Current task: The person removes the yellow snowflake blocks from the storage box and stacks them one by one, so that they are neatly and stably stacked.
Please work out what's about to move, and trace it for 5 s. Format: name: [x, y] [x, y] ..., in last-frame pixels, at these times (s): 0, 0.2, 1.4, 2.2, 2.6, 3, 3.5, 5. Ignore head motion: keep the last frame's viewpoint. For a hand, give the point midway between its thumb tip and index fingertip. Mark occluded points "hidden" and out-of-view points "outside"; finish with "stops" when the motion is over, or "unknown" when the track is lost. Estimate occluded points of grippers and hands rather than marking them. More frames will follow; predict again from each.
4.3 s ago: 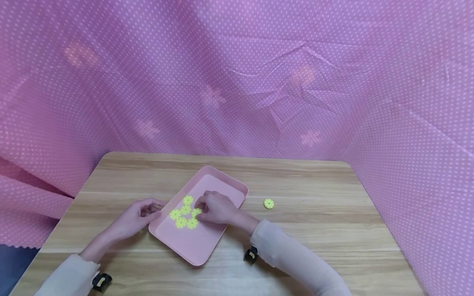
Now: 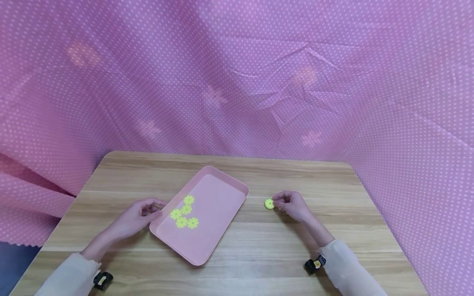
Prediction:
yellow snowflake block: [193, 223] [193, 223] [193, 223] [193, 223] [192, 219] [192, 218] [195, 216] [224, 196]
right hand: [270, 201] [268, 199] [210, 207] [193, 216] [190, 219] [190, 220] [193, 217] [224, 194]

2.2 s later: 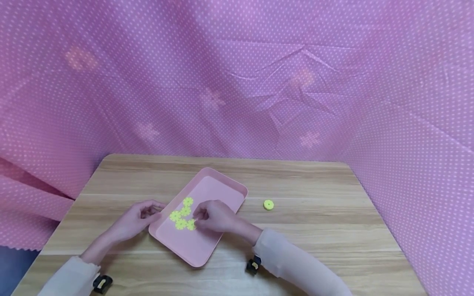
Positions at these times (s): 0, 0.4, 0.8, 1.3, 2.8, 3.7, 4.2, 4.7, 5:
yellow snowflake block: [192, 224] [191, 224] [191, 222] [194, 221] [224, 199] [263, 196] [268, 201] stops
right hand: [192, 220] [190, 223] [189, 224] [192, 221] [223, 197] [263, 194] [268, 200] stops

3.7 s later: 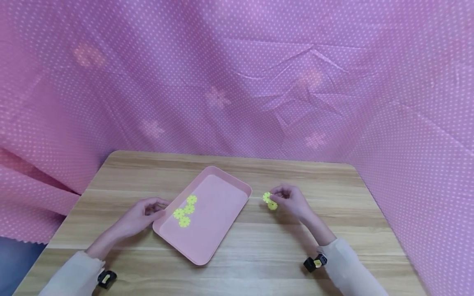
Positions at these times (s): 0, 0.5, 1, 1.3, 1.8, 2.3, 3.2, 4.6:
right hand: [267, 195] [272, 201] [272, 202] [272, 202] [271, 202] [261, 198] [218, 197] [191, 198]

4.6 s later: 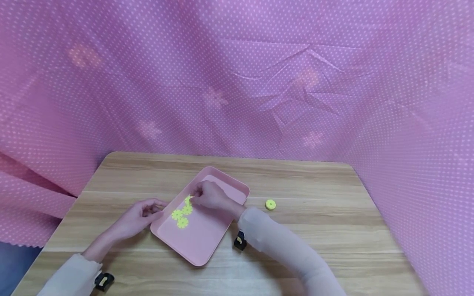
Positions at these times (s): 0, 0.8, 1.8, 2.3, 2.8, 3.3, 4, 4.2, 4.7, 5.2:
yellow snowflake block: [189, 200] [192, 200] [200, 200] [210, 195] [226, 194] [248, 194] [270, 198] stops
right hand: [189, 199] [190, 200] [198, 198] [209, 192] [225, 192] [247, 192] [269, 197] stops

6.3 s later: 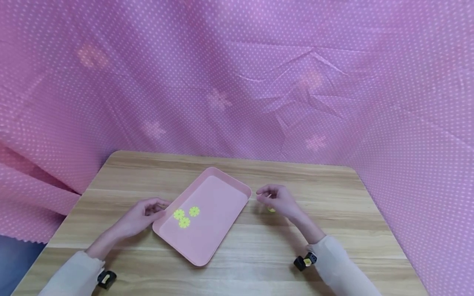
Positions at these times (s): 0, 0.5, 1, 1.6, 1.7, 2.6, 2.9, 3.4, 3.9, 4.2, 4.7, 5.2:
yellow snowflake block: [194, 211] [194, 211] [194, 211] [194, 211] [194, 211] [196, 215] [197, 214] [202, 214] [210, 210] [217, 206] [234, 200] [257, 196]
right hand: [254, 196] [230, 200] [213, 204] [197, 208] [195, 209] [192, 216] [194, 215] [200, 212] [209, 206] [216, 203] [233, 198] [257, 194]

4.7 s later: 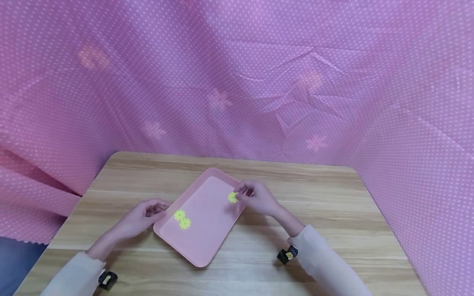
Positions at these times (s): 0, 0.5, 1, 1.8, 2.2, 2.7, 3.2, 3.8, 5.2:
yellow snowflake block: [233, 197] [256, 194] [272, 197] [273, 205] stops
right hand: [232, 195] [256, 192] [271, 195] [272, 203] [272, 203] [272, 202] [259, 200] [228, 207] [186, 213]

